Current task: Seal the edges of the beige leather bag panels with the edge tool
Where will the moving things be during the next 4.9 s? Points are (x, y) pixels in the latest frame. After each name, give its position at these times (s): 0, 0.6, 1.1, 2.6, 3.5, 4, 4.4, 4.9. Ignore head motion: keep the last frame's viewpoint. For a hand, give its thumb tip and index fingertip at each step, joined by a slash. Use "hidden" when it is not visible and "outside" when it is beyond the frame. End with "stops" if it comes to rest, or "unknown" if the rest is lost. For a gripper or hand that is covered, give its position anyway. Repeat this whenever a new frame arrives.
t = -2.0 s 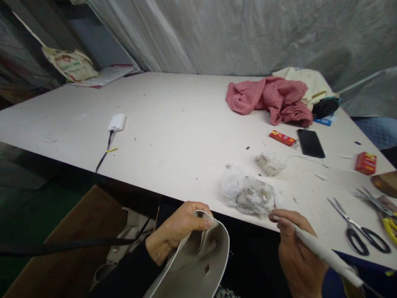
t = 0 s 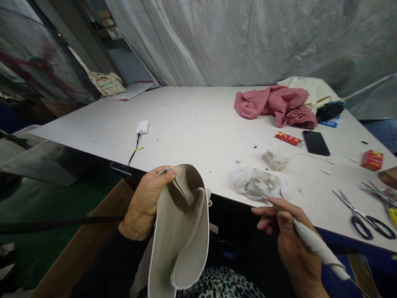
white-wrapped edge tool: (315, 243) (221, 275) (204, 253) (229, 254) (236, 250) (287, 230) (307, 211) (298, 202)
beige leather bag panel: (179, 230) (173, 243) (175, 243) (172, 274) (174, 278) (192, 224) (229, 233) (231, 233)
left hand: (181, 174)/(178, 175) (151, 205)/(153, 204) (149, 221)/(151, 223) (125, 284)/(123, 294) (213, 248)/(226, 230) (215, 190)/(210, 194) (239, 214)/(239, 216) (241, 215)/(241, 217)
right hand: (279, 211)/(268, 201) (200, 261)/(198, 249) (194, 253)/(195, 248) (210, 246)/(222, 239) (219, 229)/(227, 234) (265, 207)/(259, 195) (282, 195)/(278, 195) (276, 190)/(273, 192)

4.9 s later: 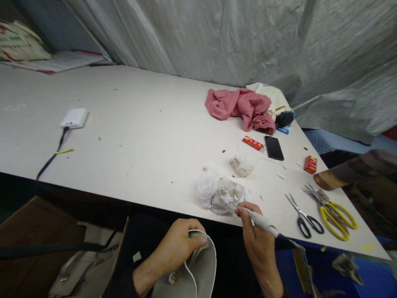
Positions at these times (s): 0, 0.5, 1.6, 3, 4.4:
white-wrapped edge tool: (262, 222) (275, 231) (242, 235) (242, 232) (253, 252)
beige leather bag panel: (191, 269) (187, 281) (194, 290) (177, 292) outside
left hand: (205, 241)/(204, 242) (207, 247)/(206, 246) (208, 264)/(208, 260) (199, 249)/(196, 245) (197, 260)/(195, 256)
right hand: (242, 209)/(238, 208) (247, 217)/(241, 218) (222, 232)/(220, 251) (224, 228)/(218, 241) (230, 236)/(221, 229)

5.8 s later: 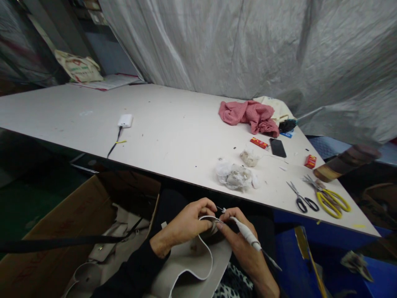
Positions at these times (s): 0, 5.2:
white-wrapped edge tool: (247, 233) (223, 211)
left hand: (211, 225)/(216, 213) (180, 210)/(192, 198)
right hand: (219, 222)/(222, 223) (205, 206)/(211, 196)

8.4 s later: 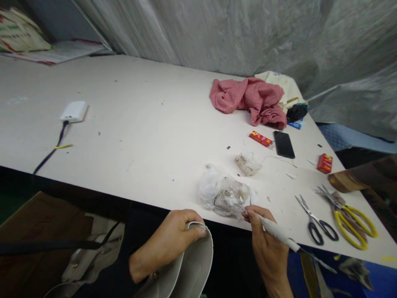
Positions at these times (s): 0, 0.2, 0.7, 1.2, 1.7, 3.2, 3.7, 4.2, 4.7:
white-wrapped edge tool: (275, 231) (265, 231) (275, 243) (258, 242) (252, 235) (262, 242) (249, 240) (244, 235) (250, 286)
beige leather bag panel: (185, 265) (186, 270) (181, 283) (181, 290) (183, 293) (169, 295) outside outside outside
left hand: (203, 231)/(205, 233) (205, 233)/(206, 234) (205, 240)/(206, 240) (208, 245)/(208, 245) (209, 254)/(211, 254) (198, 245)/(195, 246) (200, 249)/(197, 249) (200, 249)/(197, 249) (199, 261)/(196, 258)
right hand: (250, 212)/(246, 211) (242, 211)/(240, 211) (249, 226)/(240, 229) (234, 230)/(226, 236) (228, 229)/(224, 245) (234, 232)/(227, 241) (221, 236)/(217, 248) (219, 231)/(213, 243) (214, 271)/(209, 275)

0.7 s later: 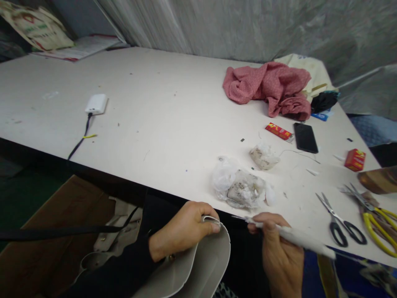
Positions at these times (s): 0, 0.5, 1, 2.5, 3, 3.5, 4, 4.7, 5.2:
white-wrapped edge tool: (294, 238) (274, 235) (268, 227) (280, 235) (265, 232) (260, 227) (266, 275) outside outside
beige leather bag panel: (195, 263) (196, 269) (198, 273) (186, 273) (185, 276) (186, 278) (185, 290) outside outside
left hand: (219, 228)/(219, 228) (221, 233)/(221, 233) (223, 241)/(224, 242) (212, 232)/(209, 232) (214, 235)/(210, 235) (214, 235)/(210, 235) (213, 246)/(210, 243) (203, 282)/(202, 282) (189, 285)/(192, 288)
right hand: (265, 219)/(255, 221) (248, 222)/(239, 226) (243, 219)/(237, 235) (250, 223)/(242, 231) (236, 225)/(230, 236) (233, 221)/(227, 232) (229, 257)/(223, 260) (240, 290)/(232, 271) outside/(205, 293)

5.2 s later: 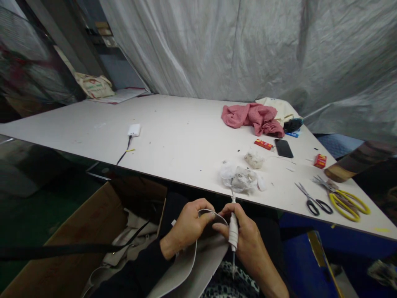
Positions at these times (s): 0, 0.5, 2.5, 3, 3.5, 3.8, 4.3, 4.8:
white-wrapped edge tool: (233, 230) (268, 227) (221, 230) (216, 226) (248, 209) (277, 197) (270, 191) (275, 191)
beige leather bag panel: (194, 258) (176, 216) (156, 269) (162, 260) (186, 223) (200, 211) (217, 214) (215, 216)
left hand: (213, 214)/(215, 217) (154, 179)/(150, 179) (70, 245)/(69, 273) (192, 221)/(206, 208) (205, 192)/(204, 194) (217, 186)/(215, 187) (227, 193)/(227, 195) (228, 195)/(227, 197)
right hand: (217, 223)/(223, 216) (249, 202)/(244, 205) (197, 226)/(211, 218) (199, 216)/(210, 215) (234, 195)/(230, 186) (260, 186)/(258, 186) (254, 182)/(252, 184) (258, 183)/(253, 187)

